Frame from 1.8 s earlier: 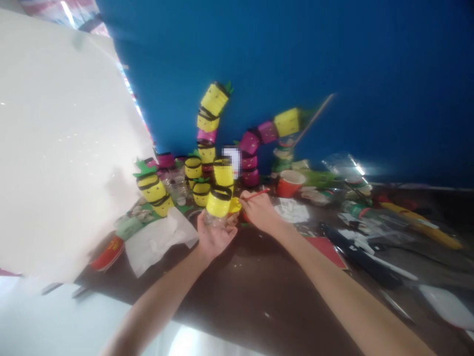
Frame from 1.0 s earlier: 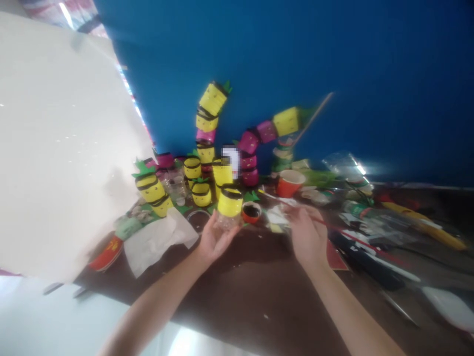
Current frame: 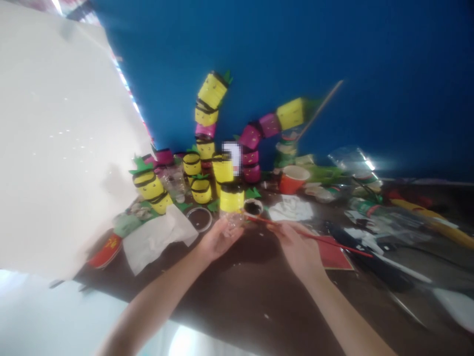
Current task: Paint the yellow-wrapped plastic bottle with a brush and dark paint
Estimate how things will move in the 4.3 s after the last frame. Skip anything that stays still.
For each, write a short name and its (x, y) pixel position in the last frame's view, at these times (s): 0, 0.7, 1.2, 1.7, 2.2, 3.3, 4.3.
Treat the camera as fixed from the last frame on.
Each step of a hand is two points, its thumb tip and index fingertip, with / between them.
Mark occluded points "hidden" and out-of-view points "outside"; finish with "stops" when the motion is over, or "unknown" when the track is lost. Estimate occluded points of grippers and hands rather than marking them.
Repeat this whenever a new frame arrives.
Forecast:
long red paintbrush: (305, 235) (321, 234) (310, 238) (319, 235) (307, 238) (307, 238) (314, 235)
right hand: (282, 223)/(279, 222) (296, 221)/(293, 220) (281, 224)/(277, 226) (292, 220)/(290, 221) (280, 226)/(278, 226) (283, 226)/(280, 227) (293, 224)/(290, 225)

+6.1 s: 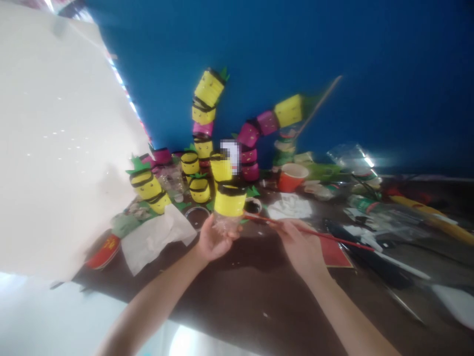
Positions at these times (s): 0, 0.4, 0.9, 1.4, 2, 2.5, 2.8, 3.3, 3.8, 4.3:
left hand: (215, 212)/(233, 207) (212, 208)/(229, 204) (218, 211)/(234, 209) (213, 208)/(233, 210) (218, 211)/(235, 213) (217, 210)/(231, 209) (222, 213)/(232, 208) (212, 208)/(233, 213) (223, 217)/(230, 210) (213, 208)/(232, 207)
right hand: (284, 221)/(281, 221) (294, 223)/(292, 220) (283, 229)/(280, 225) (289, 222)/(288, 219) (287, 220)/(282, 223) (293, 220)/(286, 221) (288, 222)/(281, 222) (290, 218)/(284, 220) (289, 223)/(282, 223) (293, 217)/(287, 218)

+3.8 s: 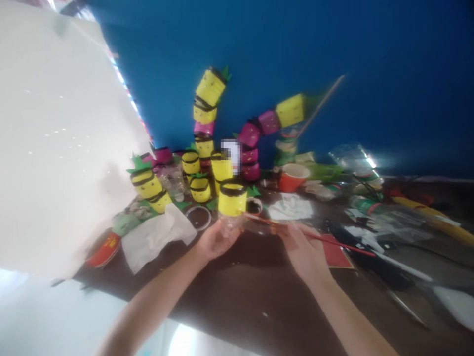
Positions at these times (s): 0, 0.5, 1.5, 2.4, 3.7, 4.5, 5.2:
long red paintbrush: (309, 235) (317, 232) (312, 234) (311, 236) (321, 233) (314, 235) (316, 235)
left hand: (224, 217)/(231, 210) (213, 207)/(232, 207) stops
right hand: (289, 223)/(283, 223) (294, 218)/(288, 218) (292, 223)/(289, 222) (283, 223)/(285, 224) (295, 217)/(292, 220) stops

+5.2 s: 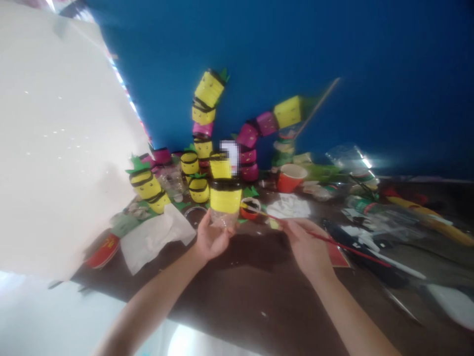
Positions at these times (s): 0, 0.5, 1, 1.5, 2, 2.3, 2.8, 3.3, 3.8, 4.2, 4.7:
clear plastic bottle with yellow band and black rim: (224, 203) (231, 204) (225, 204) (226, 204) (223, 206) (222, 207) (227, 209) (212, 206) (210, 211) stops
long red paintbrush: (313, 234) (309, 234) (320, 233) (310, 233) (310, 231) (305, 232) (302, 230) (319, 234) (297, 201) (270, 199) (260, 195)
left hand: (213, 208)/(232, 208) (217, 210)/(233, 210) (216, 210)/(231, 205) (217, 210)/(233, 205) (216, 211)/(233, 212) (224, 215)/(233, 221) (227, 215)/(236, 227) (221, 215)/(226, 222) (218, 216)/(223, 220) (213, 215)/(232, 213) (212, 215)/(228, 212)
right hand: (287, 220)/(287, 222) (286, 222)/(281, 224) (295, 217)/(290, 221) (286, 220)/(281, 223) (293, 218)/(288, 217) (290, 223)/(285, 224) (285, 223)/(280, 223) (290, 219)/(287, 217) (261, 202)/(255, 203) (244, 199)/(239, 201) (242, 196)/(238, 202)

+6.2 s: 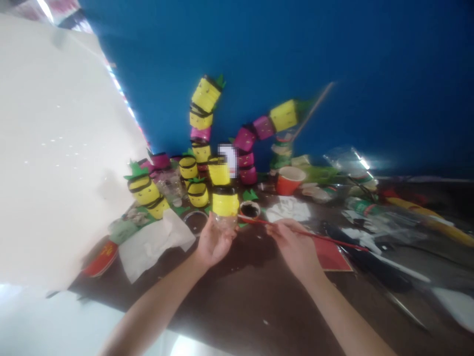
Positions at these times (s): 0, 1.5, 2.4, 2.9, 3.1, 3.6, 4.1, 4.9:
long red paintbrush: (302, 233) (308, 230) (305, 235) (310, 231) (307, 234) (311, 231) (314, 231) (307, 232)
left hand: (214, 211)/(229, 208) (216, 212)/(231, 208) (211, 212)/(232, 212) (211, 211)/(231, 209) (212, 213)/(233, 212) (210, 211)/(230, 210) (216, 212)/(231, 209) (225, 223)/(229, 228)
right hand: (277, 223)/(277, 225) (287, 220)/(287, 221) (281, 225)/(281, 227) (288, 221)/(289, 223) (284, 224)/(283, 226) (288, 221)/(288, 223) (289, 218)/(289, 220) (285, 223)/(285, 224)

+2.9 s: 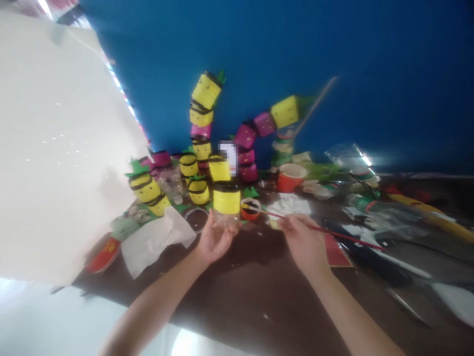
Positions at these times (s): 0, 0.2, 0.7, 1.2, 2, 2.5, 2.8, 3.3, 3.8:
clear plastic bottle with yellow band and black rim: (227, 204) (230, 204) (227, 203) (225, 204) (221, 209) (220, 210) (220, 211) (226, 210) (225, 209)
long red paintbrush: (311, 226) (308, 230) (312, 227) (315, 227) (308, 228) (306, 228) (303, 229) (299, 226) (308, 222)
left hand: (212, 208)/(232, 206) (213, 210)/(234, 209) (211, 208)/(231, 207) (217, 209)/(232, 206) (226, 219)/(230, 224) (225, 219)/(231, 226) (224, 220)/(230, 225) (227, 217)/(234, 215) (225, 216)/(235, 212)

